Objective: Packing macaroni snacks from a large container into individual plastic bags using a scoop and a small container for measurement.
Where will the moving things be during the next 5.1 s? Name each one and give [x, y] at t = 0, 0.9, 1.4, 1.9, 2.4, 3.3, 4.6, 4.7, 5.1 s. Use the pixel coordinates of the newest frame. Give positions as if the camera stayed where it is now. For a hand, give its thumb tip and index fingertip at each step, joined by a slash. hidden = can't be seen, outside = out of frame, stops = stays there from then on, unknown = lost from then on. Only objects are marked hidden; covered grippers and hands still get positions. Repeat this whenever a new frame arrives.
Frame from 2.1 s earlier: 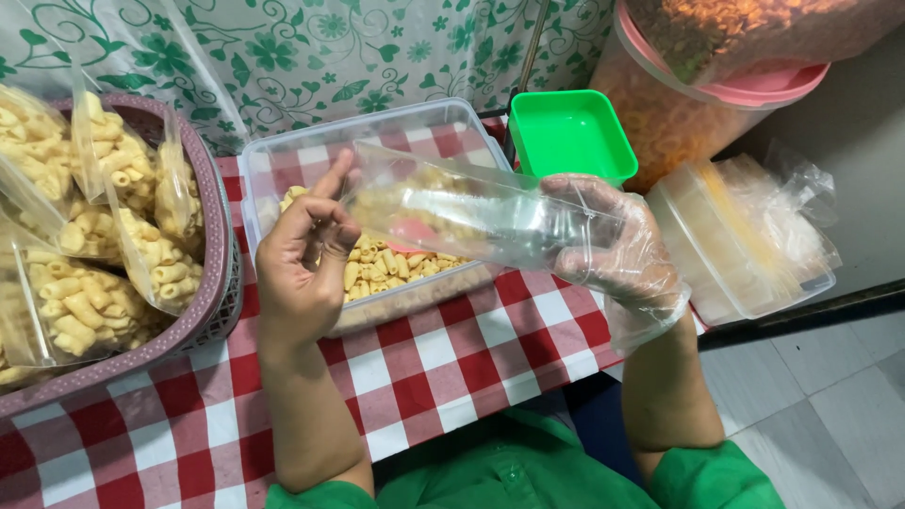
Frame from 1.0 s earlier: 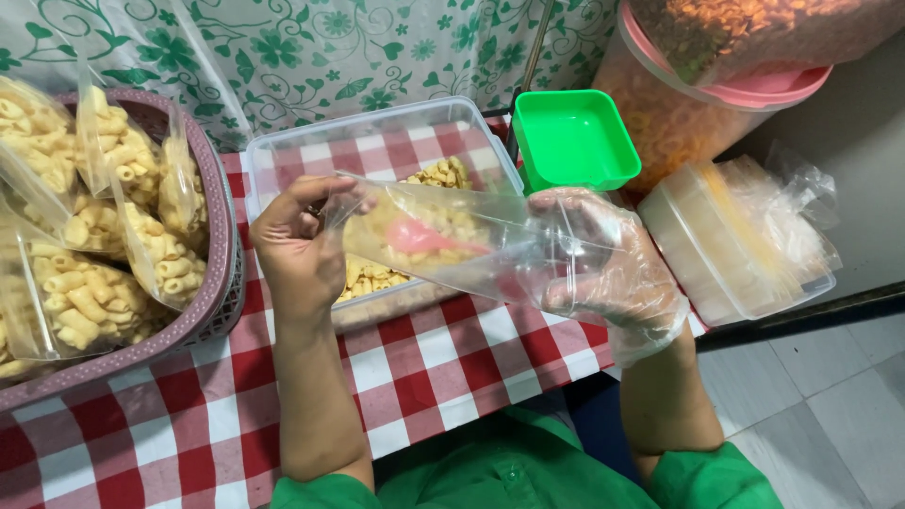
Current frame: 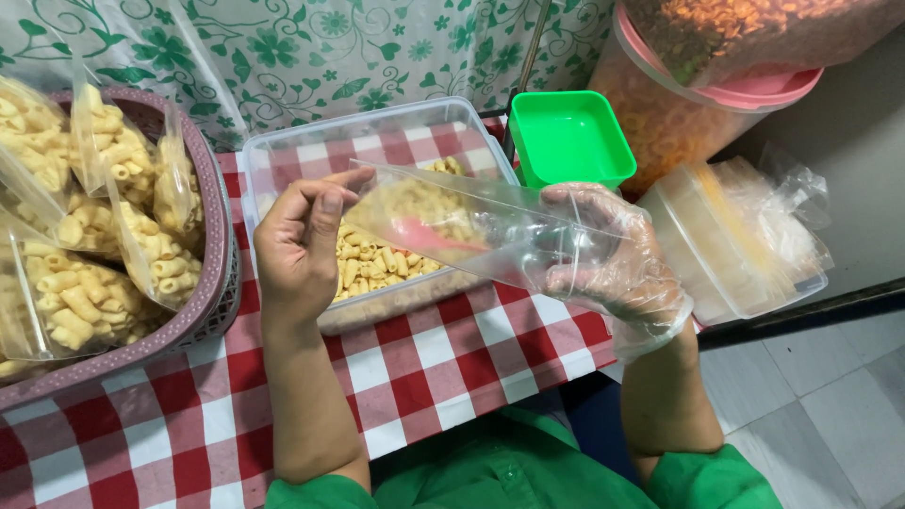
clear cone-shaped plastic bag: [478, 226] [477, 226] [481, 224] [482, 224] [472, 181] [376, 163] [320, 167] [317, 166] [329, 171]
left hand: [333, 190]/[356, 201] [347, 192]/[353, 200] [361, 200]/[358, 197] [364, 201]/[365, 190] [463, 237]/[349, 160] [433, 200]/[412, 162] [381, 193]/[255, 141] [372, 187]/[255, 129] [383, 193]/[283, 143]
right hand: [547, 284]/[554, 195] [543, 279]/[552, 189] [546, 278]/[554, 191] [541, 280]/[552, 188] [516, 259]/[544, 176] [398, 234]/[429, 151] [430, 154]/[431, 125] [424, 193]/[430, 178] [458, 256]/[469, 237]

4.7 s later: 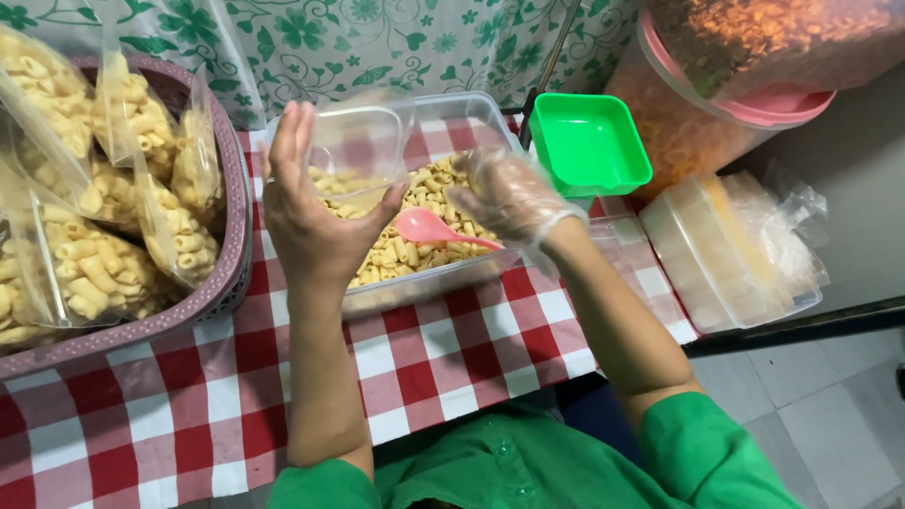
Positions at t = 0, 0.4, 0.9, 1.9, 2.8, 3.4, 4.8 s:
clear cone-shaped plastic bag: [353, 153] [361, 159] [368, 151] [358, 154] [356, 152] [362, 163] [311, 148]
pink plastic scoop: [436, 229] [431, 228] [428, 227] [413, 166] [410, 205] [443, 88] [415, 86]
left hand: [404, 177]/[297, 111] [412, 184]/[319, 128] [416, 185]/[324, 121] [411, 187]/[313, 123] [406, 183]/[309, 129] [405, 195]/[318, 126] [367, 156]/[241, 129]
right hand: [448, 186]/[453, 173] [471, 251]/[482, 234] [465, 243]/[482, 235] [441, 148]/[458, 161] [442, 186]/[461, 200] [504, 95]/[514, 120] [463, 100]/[460, 114]

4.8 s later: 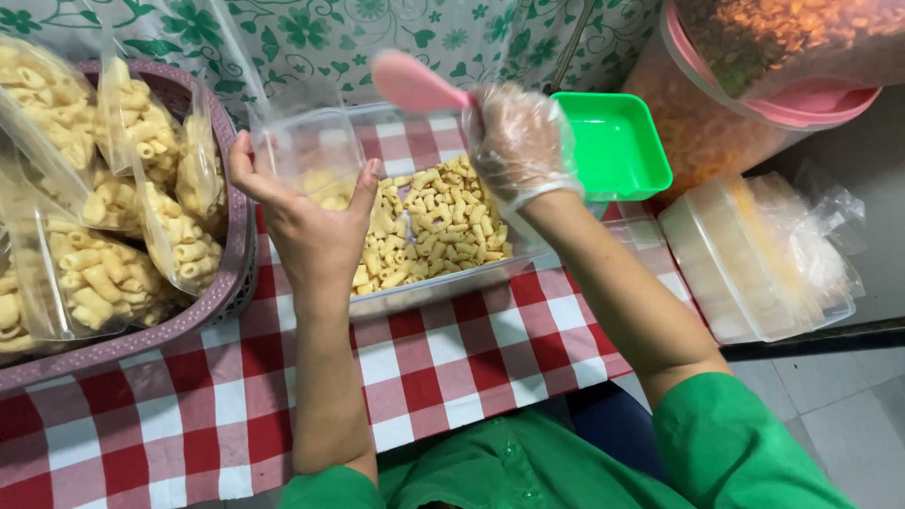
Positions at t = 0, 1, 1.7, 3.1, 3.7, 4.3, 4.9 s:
pink plastic scoop: [421, 85] hidden [442, 138] [427, 194] [414, 250] [425, 257] [416, 225]
left hand: [370, 160]/[239, 136] [371, 155]/[238, 140] [380, 168]/[250, 137] [382, 170]/[268, 134] [381, 170]/[269, 135] [380, 169]/[268, 136] [367, 155]/[225, 146]
right hand: [471, 99]/[469, 113] [462, 224]/[450, 236] [498, 134]/[482, 142] [463, 180]/[477, 199] [435, 241]/[439, 237] [450, 238]/[459, 249] [445, 207]/[445, 213]

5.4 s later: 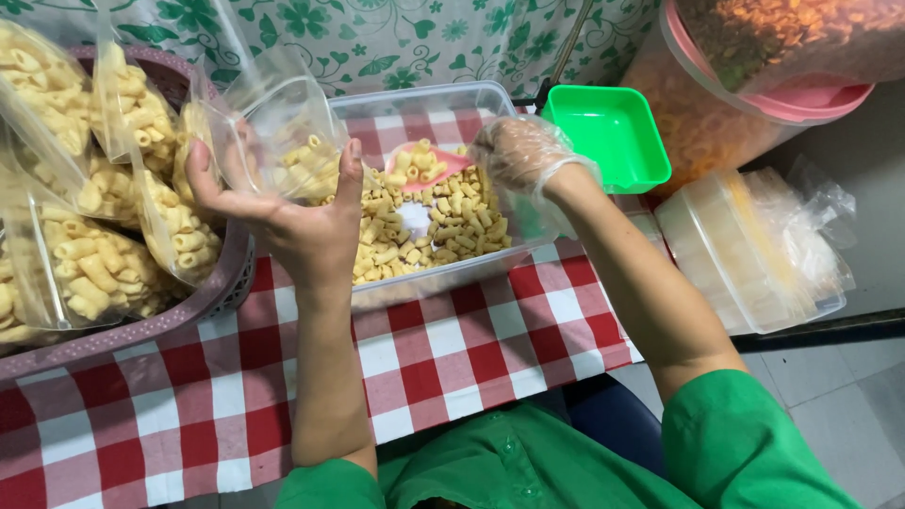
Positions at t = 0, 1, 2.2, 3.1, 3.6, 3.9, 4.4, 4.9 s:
clear cone-shaped plastic bag: [280, 134] [363, 160] [336, 145] [346, 149] [368, 164] [355, 154] [343, 152] [345, 151]
pink plastic scoop: [430, 164] [390, 104] [429, 253] [459, 105] [395, 113] [392, 73] [423, 175] [430, 248]
left hand: [352, 149]/[199, 156] [406, 182]/[306, 119] [386, 160]/[273, 122] [395, 168]/[284, 115] [409, 185]/[313, 117] [405, 175]/[300, 119] [395, 169]/[290, 121] [398, 169]/[292, 123]
right hand: [468, 153]/[474, 168] [446, 100]/[441, 99] [459, 230]/[459, 236] [507, 101]/[520, 124] [446, 111]/[449, 112] [461, 84]/[459, 87] [477, 159]/[468, 169] [454, 200]/[455, 206]

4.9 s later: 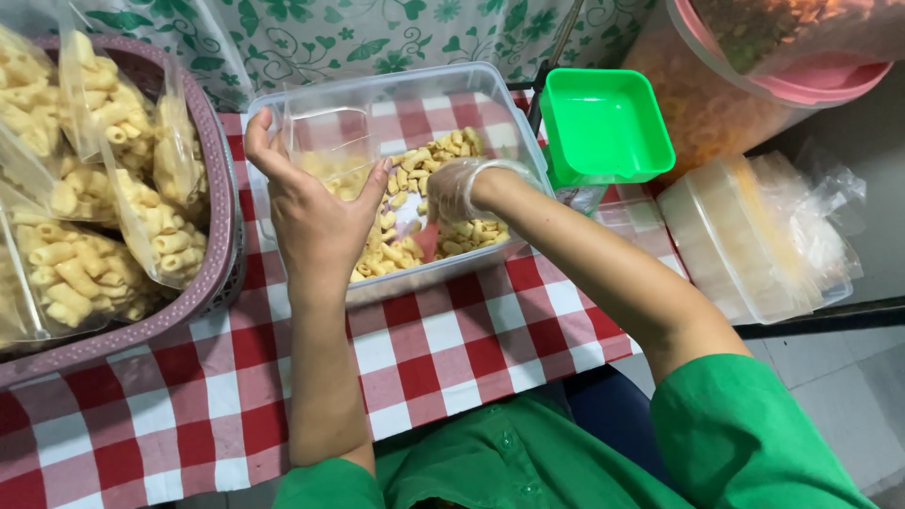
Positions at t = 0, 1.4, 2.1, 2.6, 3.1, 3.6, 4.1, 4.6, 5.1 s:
clear cone-shaped plastic bag: [330, 144] [350, 152] [330, 141] [331, 142] [322, 138] [316, 136] [319, 136] [322, 139] [351, 149]
pink plastic scoop: [424, 240] [408, 73] [417, 127] [411, 197] [418, 231] [433, 159] [436, 116] [433, 108] [416, 79]
left hand: [386, 161]/[271, 115] [403, 171]/[294, 112] [390, 159]/[267, 110] [387, 163]/[270, 115] [381, 159]/[263, 117] [375, 151]/[249, 116] [377, 151]/[256, 116] [376, 152]/[258, 115] [399, 171]/[293, 110]
right hand: [449, 190]/[450, 196] [471, 73]/[457, 67] [446, 91]/[454, 106] [419, 179]/[437, 183] [434, 201]/[433, 203] [481, 141]/[468, 133] [493, 115]/[483, 104] [492, 112]/[487, 99] [477, 75]/[474, 67]

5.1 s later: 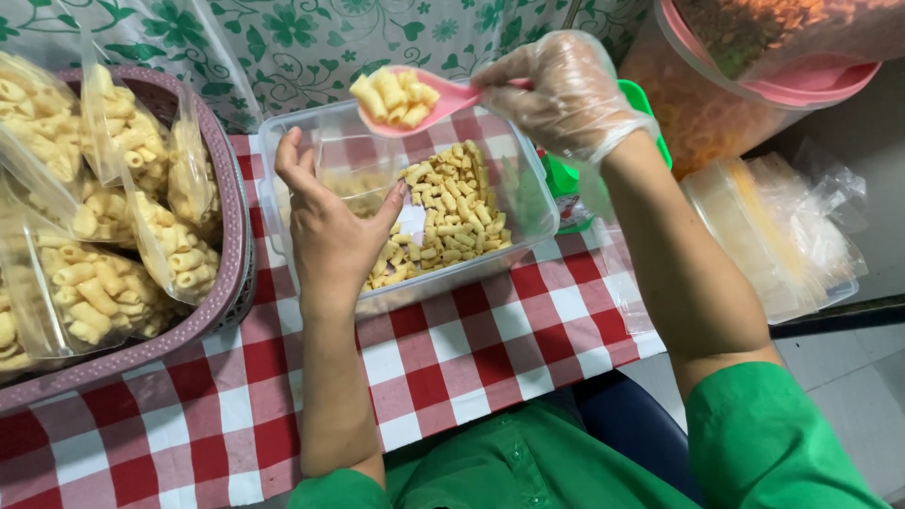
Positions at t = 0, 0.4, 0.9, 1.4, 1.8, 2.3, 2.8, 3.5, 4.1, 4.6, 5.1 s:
clear cone-shaped plastic bag: [356, 167] [355, 174] [338, 165] [339, 163] [336, 162] [343, 166] [351, 171] [340, 168] [331, 167] [315, 159] [322, 161]
pink plastic scoop: [417, 99] [370, 122] [426, 177] [428, 251] [427, 210] [433, 106] [380, 103] [423, 193] [408, 256] [426, 217] [441, 154]
left hand: [403, 186]/[301, 133] [395, 190]/[294, 134] [393, 178]/[282, 138] [391, 177]/[282, 138] [386, 177]/[275, 135] [396, 179]/[287, 135] [404, 184]/[302, 134] [394, 179]/[281, 137] [382, 176]/[268, 141] [372, 164]/[239, 149] [376, 170]/[244, 137]
right hand: [475, 93]/[472, 86] [424, 101]/[414, 98] [466, 143]/[474, 152] [455, 212]/[446, 221] [455, 187]/[447, 185] [493, 103]/[482, 97] [443, 93]/[430, 74] [453, 164]/[470, 172] [438, 220]/[418, 235] [455, 188]/[445, 186] [498, 138]/[484, 129]

